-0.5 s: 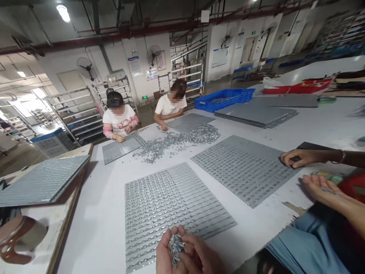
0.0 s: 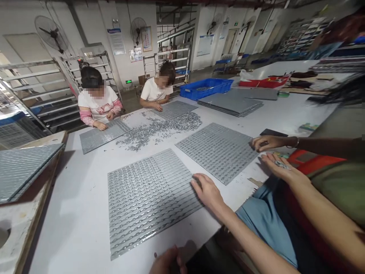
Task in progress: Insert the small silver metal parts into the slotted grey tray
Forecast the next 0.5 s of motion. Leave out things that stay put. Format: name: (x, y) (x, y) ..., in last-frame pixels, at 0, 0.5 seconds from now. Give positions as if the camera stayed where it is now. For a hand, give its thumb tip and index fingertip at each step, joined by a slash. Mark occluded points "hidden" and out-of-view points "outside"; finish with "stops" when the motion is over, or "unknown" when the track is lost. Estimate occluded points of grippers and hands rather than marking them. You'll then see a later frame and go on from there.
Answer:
handful of small silver metal parts: (165, 246) (169, 266)
left hand: (177, 244)/(173, 261) (169, 241)/(173, 260)
right hand: (193, 182)/(192, 178) (184, 189)/(185, 180)

